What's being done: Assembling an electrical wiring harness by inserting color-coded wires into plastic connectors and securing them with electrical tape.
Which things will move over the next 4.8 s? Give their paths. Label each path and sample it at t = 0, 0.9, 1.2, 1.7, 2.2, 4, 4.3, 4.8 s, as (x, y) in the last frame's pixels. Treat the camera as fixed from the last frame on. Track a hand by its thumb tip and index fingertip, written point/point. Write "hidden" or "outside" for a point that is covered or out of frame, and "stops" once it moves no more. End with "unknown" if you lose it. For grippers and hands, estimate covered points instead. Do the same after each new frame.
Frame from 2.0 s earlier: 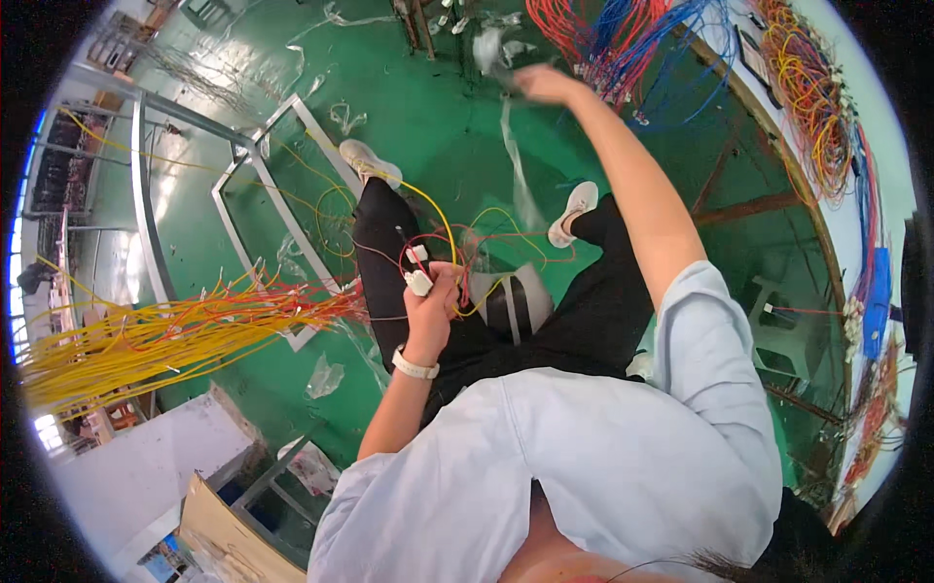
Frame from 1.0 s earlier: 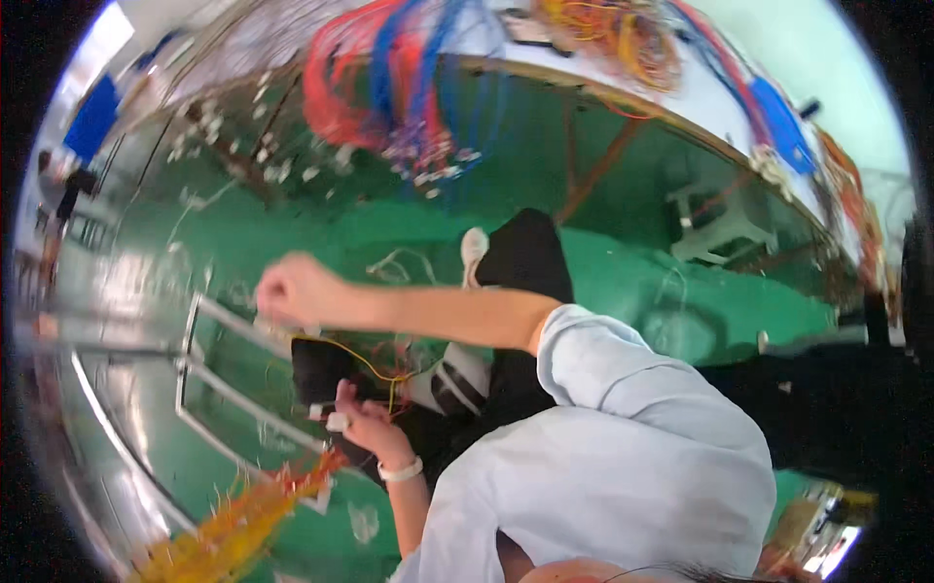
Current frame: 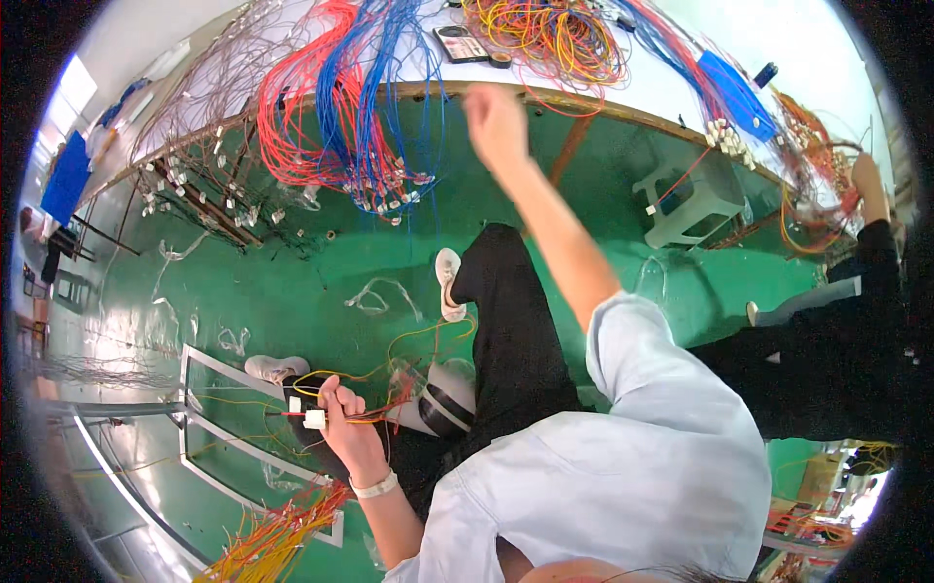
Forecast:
multicolored wiring harness with white connectors: (339, 417) (328, 439) (335, 438) (339, 433) (339, 437) (340, 436) (341, 437) (339, 451)
black electrical tape roll: (499, 61) (308, 379) (306, 384) (314, 370) hidden (337, 416) (328, 419) (317, 423)
left hand: (328, 389)/(336, 379) (323, 421)/(337, 418) (334, 422)/(351, 422) (335, 417)/(351, 420) (335, 427)/(349, 432) (339, 427)/(351, 430) (338, 424)/(349, 424) (336, 429)/(334, 425)
right hand: (465, 109)/(468, 101) (316, 346)/(307, 385) (313, 348)/(302, 383) (326, 335)/(315, 364) (337, 406)/(325, 403) (365, 430)/(345, 423) (359, 422)/(321, 397) (346, 430)/(311, 392)

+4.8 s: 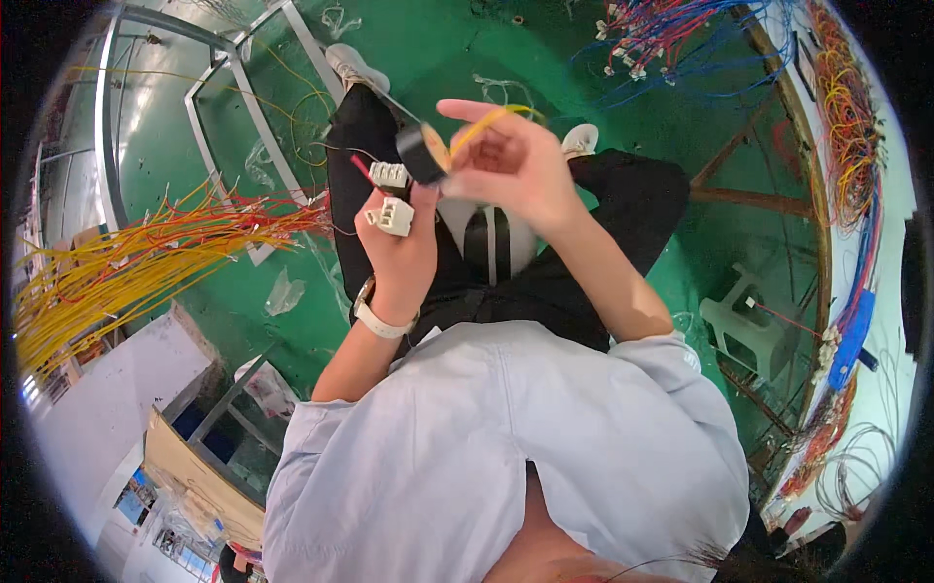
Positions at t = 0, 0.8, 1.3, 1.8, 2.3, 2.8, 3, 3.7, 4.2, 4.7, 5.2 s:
multicolored wiring harness with white connectors: (406, 204) (375, 215) (382, 208) (365, 252) (386, 219) (402, 223) (383, 202) (473, 208) (348, 127) (279, 179) (479, 163)
black electrical tape roll: (423, 153) (396, 198) (439, 194) (696, 116) (816, 106) stops
left hand: (427, 178)/(426, 171) (392, 194)/(395, 197) (394, 201)/(396, 201) (376, 244)/(371, 254) (419, 215)/(432, 215) (443, 176)/(469, 171) (408, 166)/(434, 177) (499, 204)/(481, 228) (346, 83)/(344, 62) (246, 157)/(249, 166) (477, 125)/(503, 130)
right hand: (452, 193)/(443, 115) (432, 216)/(402, 140) (412, 196)/(418, 194) (850, 130)/(851, 131) (463, 205)/(459, 181) (463, 196)/(432, 173) (464, 172)/(432, 170) outside/(342, 16) (455, 196)/(452, 209) (612, 147)/(607, 154) (540, 164)/(536, 173)

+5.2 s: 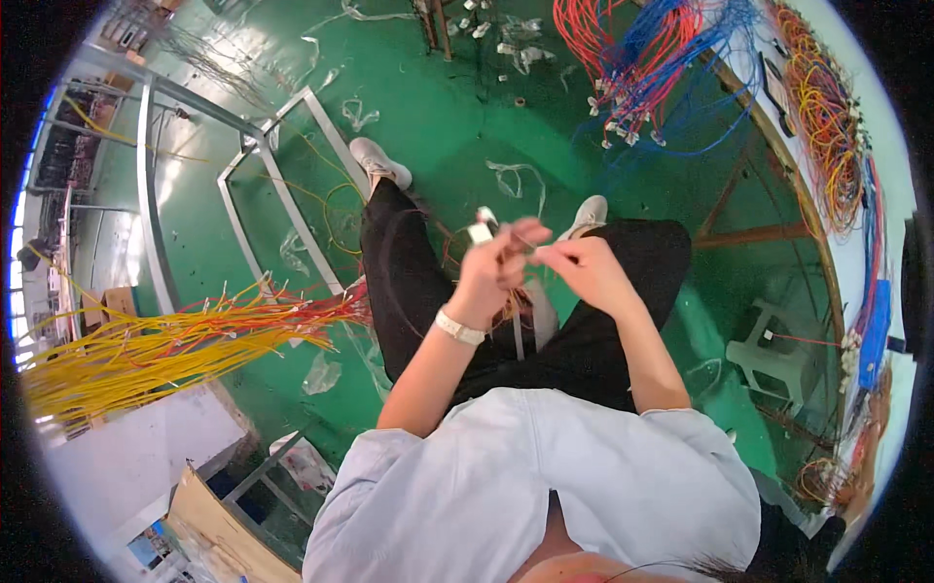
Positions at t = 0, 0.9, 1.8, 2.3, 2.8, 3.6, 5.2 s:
multicolored wiring harness with white connectors: (499, 255) (451, 228) (395, 210) (421, 238) (366, 180) (274, 189) (316, 196)
left hand: (495, 222)/(518, 224) (446, 197)/(469, 197) (378, 169)/(401, 175) (425, 182)/(432, 215) (241, 105)/(274, 155) (200, 172)/(207, 193) (233, 165)/(246, 195)
right hand: (551, 252)/(549, 259) (538, 218)/(531, 202) (564, 275)/(568, 266) (440, 283)/(448, 250) (457, 296)/(475, 223) (569, 238)/(568, 258) (469, 275)/(466, 233)

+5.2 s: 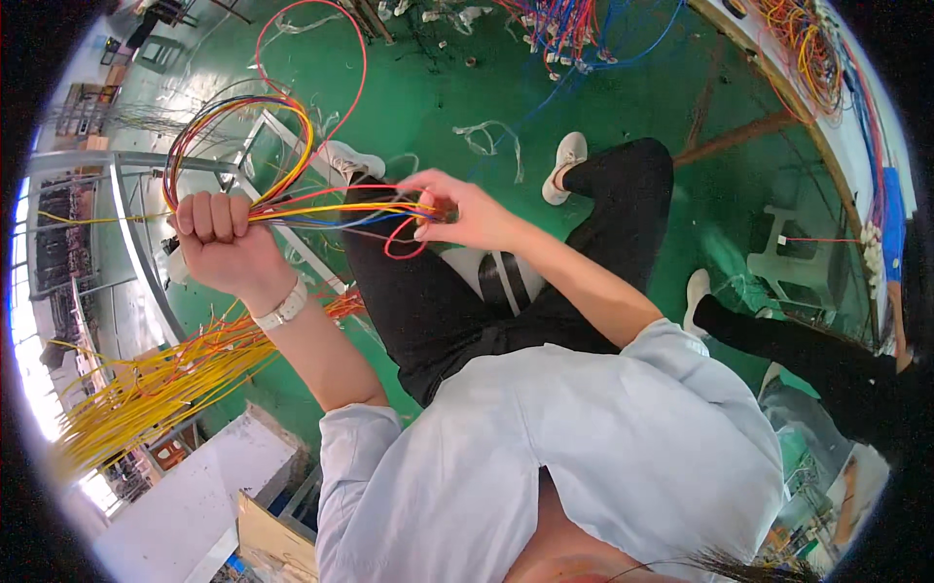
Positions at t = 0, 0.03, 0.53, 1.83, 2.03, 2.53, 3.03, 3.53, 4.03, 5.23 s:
multicolored wiring harness with white connectors: (251, 213) (251, 211) (242, 227) (220, 231) (213, 239) (197, 274) (194, 303) (188, 326) (188, 329) (454, 180)
left hand: (175, 212)/(190, 232) (174, 212)/(189, 232) (173, 225)/(182, 247) (158, 233)/(168, 251) (156, 241)/(164, 260) (140, 278)/(149, 296) (140, 309)/(154, 327) (135, 329)/(149, 347) (132, 332)/(148, 354) (440, 171)/(470, 178)
right hand: (425, 242)/(412, 202) (423, 241)/(410, 207) (467, 191)/(455, 159) (596, 142)/(605, 161) (593, 157)/(592, 167) (537, 229)/(524, 184) (477, 234)/(466, 229) (524, 154)/(515, 152) (451, 203)/(435, 197) (461, 186)/(456, 208)

